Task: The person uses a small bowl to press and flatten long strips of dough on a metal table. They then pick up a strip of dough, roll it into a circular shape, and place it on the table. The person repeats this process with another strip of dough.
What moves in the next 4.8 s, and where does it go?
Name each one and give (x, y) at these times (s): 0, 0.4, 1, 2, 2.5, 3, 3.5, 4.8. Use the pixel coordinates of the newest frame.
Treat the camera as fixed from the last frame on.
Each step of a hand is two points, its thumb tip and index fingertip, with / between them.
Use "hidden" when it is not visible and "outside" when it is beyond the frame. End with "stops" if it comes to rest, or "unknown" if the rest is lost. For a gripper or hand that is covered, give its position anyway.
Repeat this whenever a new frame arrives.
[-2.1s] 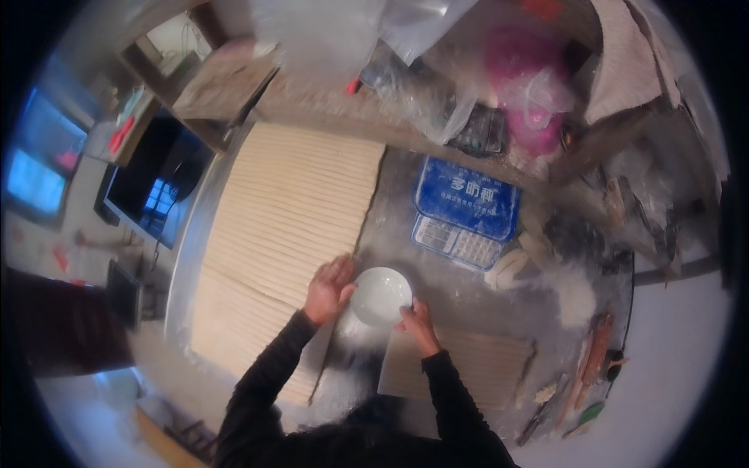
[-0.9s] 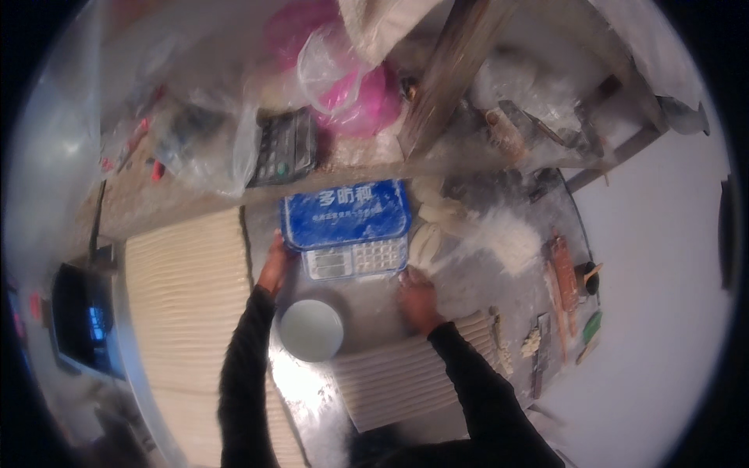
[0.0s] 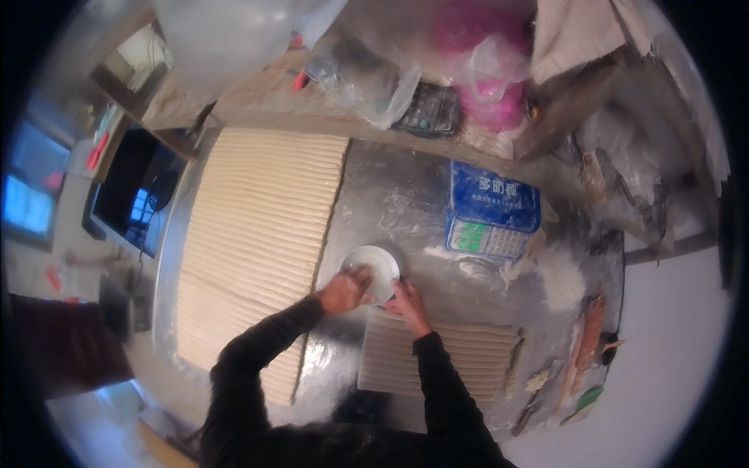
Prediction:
small white bowl: (371, 273) (374, 266) (396, 229) (394, 220) stops
left hand: (373, 299)/(371, 277) (366, 280)/(364, 262) (363, 174)/(354, 154) (405, 241)/(399, 220) (356, 203)/(345, 181) (360, 166)/(351, 150) (345, 240)/(334, 212) (331, 302)/(316, 276)
right hand: (394, 282)/(392, 282) (390, 280)/(389, 279) (415, 241)/(416, 241) (422, 267)/(427, 254) (422, 268)/(426, 255) (424, 266)/(427, 255) (424, 264)/(427, 249) (420, 263)/(425, 248)

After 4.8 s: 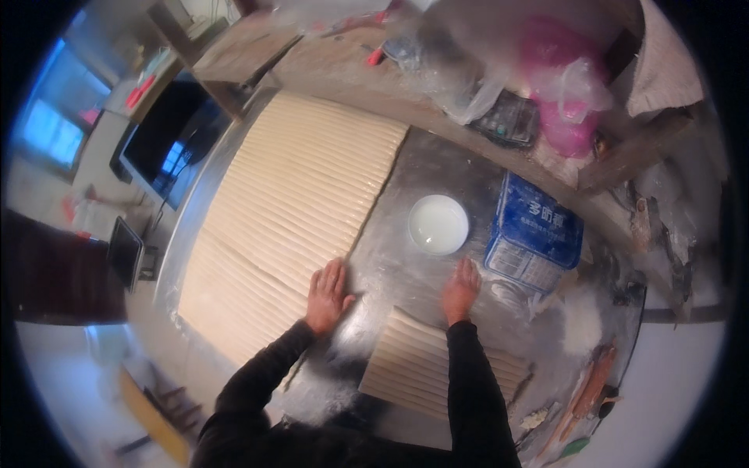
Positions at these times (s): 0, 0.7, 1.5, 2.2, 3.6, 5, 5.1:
small white bowl: (438, 225) (437, 225) (372, 310) (346, 373) (323, 408) stops
left hand: (355, 295)/(345, 266) (337, 326)/(330, 296) (344, 361)/(337, 332) (313, 383)/(309, 357) (283, 395)/(292, 383) (288, 405)/(286, 385) (295, 394)/(295, 375)
right hand: (453, 274)/(460, 260) (449, 236)/(450, 237) (400, 312)/(399, 309) (381, 376)/(382, 368) (361, 407)/(361, 401) stops

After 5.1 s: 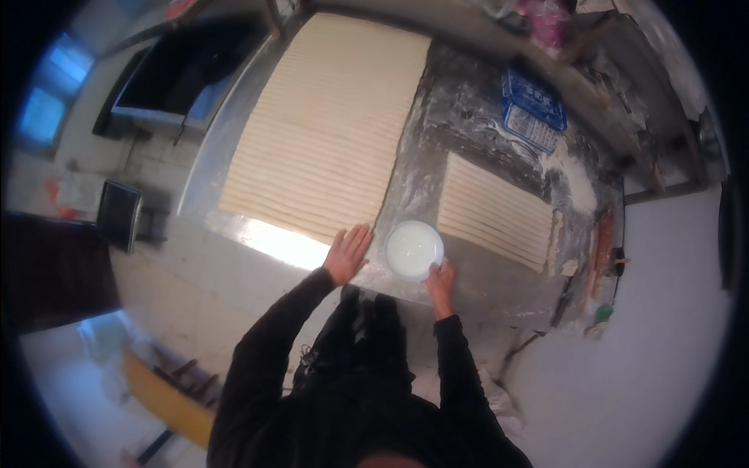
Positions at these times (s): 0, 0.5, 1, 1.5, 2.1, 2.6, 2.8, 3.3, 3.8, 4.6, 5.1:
small white bowl: (414, 249) (418, 249) (417, 246) (416, 245) (418, 244) (415, 245) (413, 244) (415, 244) (413, 243) (405, 244) (437, 236)
left hand: (366, 263)/(368, 234) (361, 249)/(373, 234) (363, 278)/(368, 246) (354, 265)/(366, 244) (366, 257)/(372, 226) (355, 253)/(371, 240) (348, 263)/(365, 255) (364, 254)/(374, 225) (372, 258)/(374, 229) (379, 276)/(368, 248) (394, 217)/(387, 185)
right hand: (432, 265)/(431, 258) (436, 265)/(436, 259) (435, 263)/(435, 258) (435, 260)/(434, 256) (436, 260)/(435, 254) (434, 260)/(432, 257) (433, 260)/(430, 256) (434, 258)/(432, 252) (433, 259)/(432, 254) (430, 251)/(429, 244) (460, 247)/(456, 242)

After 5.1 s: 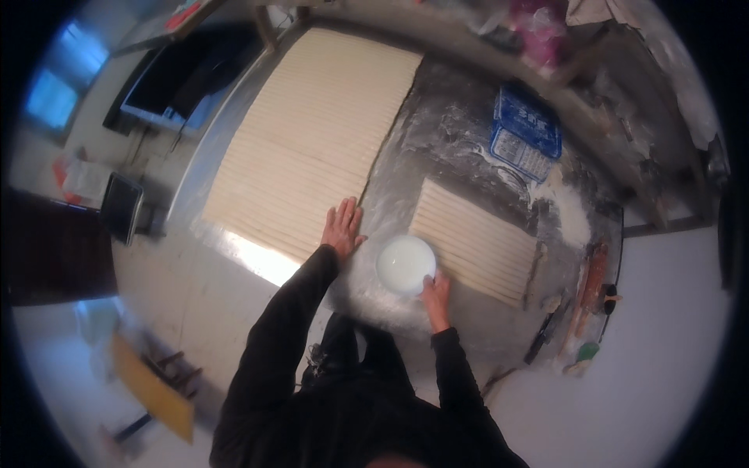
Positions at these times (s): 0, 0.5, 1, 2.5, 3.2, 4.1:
small white bowl: (405, 264) (425, 271) (424, 267) (481, 277) (467, 267) (467, 277)
left hand: (365, 241)/(359, 209) (374, 218)/(368, 188) (396, 276)/(395, 243) (445, 201)/(440, 175) (430, 281)/(426, 253) (435, 256)/(428, 227)
right hand: (427, 277)/(425, 272) (442, 287)/(441, 284) (444, 278)/(442, 274) (496, 291)/(493, 291) (485, 278)/(482, 275) (486, 287)/(483, 284)

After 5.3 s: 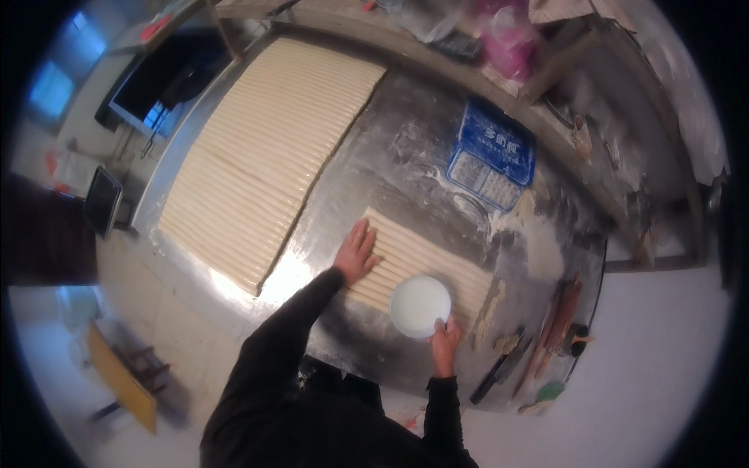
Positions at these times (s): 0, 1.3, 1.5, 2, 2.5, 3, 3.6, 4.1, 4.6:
small white bowl: (420, 307) (467, 346) (492, 354) (516, 359) (522, 345) (520, 301) (514, 261) stops
metal cleaver: (501, 366) (501, 366) (501, 366) (501, 366) (501, 366) (501, 366) (501, 366) (503, 354) (522, 348)
bunch of dough trimmings: (488, 312) (488, 312) (488, 312) (488, 312) (488, 312) (488, 312) (488, 312) (488, 312) (519, 318)
left hand: (378, 259)/(373, 229) (454, 362)/(458, 347) (460, 361)/(472, 350) (459, 327)/(472, 307) (470, 306)/(479, 283) (458, 338)/(468, 316) (458, 344)/(467, 324) (454, 340)/(465, 320) (452, 334)/(465, 317)
right hand: (438, 319)/(436, 314) (468, 351)/(466, 347) (490, 361)/(489, 357) (510, 367)/(507, 364) (516, 353)/(512, 349) (515, 308)/(512, 306) (511, 273)/(511, 270) (475, 381)/(490, 375) (477, 320)/(486, 308)

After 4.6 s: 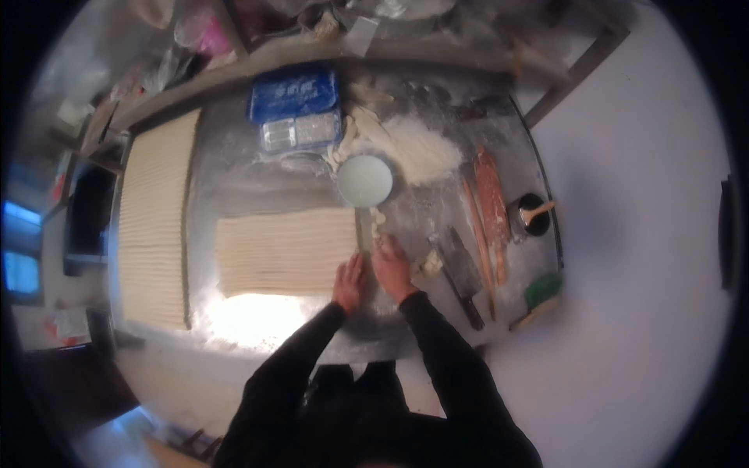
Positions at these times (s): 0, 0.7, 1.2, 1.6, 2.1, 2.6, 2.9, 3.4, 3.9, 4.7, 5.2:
small white bowl: (364, 181) (364, 181) (364, 181) (364, 181) (364, 181) (372, 188) (396, 203) (407, 229) (390, 261) (407, 247) (404, 246)
bunch of dough trimmings: (379, 234) (410, 239) (410, 239) (410, 239) (410, 239) (410, 239) (410, 239) (410, 239) (410, 239) hidden hidden
left hand: (367, 286)/(365, 263) (367, 283)/(364, 262) (371, 241)/(365, 219) (378, 209)/(372, 195) (368, 249)/(355, 225) (372, 237)/(356, 212) (375, 290)/(362, 261) (372, 297)/(363, 275) (394, 297)/(385, 275) (357, 292)/(364, 276) (375, 294)/(364, 264)
right hand: (379, 260)/(380, 242) (390, 274)/(385, 259) (397, 219)/(403, 208) (407, 241)/(407, 228) (388, 206)/(391, 203) (393, 201)/(391, 201) (416, 216)/(412, 215) (424, 241)/(421, 241) (413, 269)/(410, 269) (427, 259)/(424, 255) (425, 260)/(421, 255)

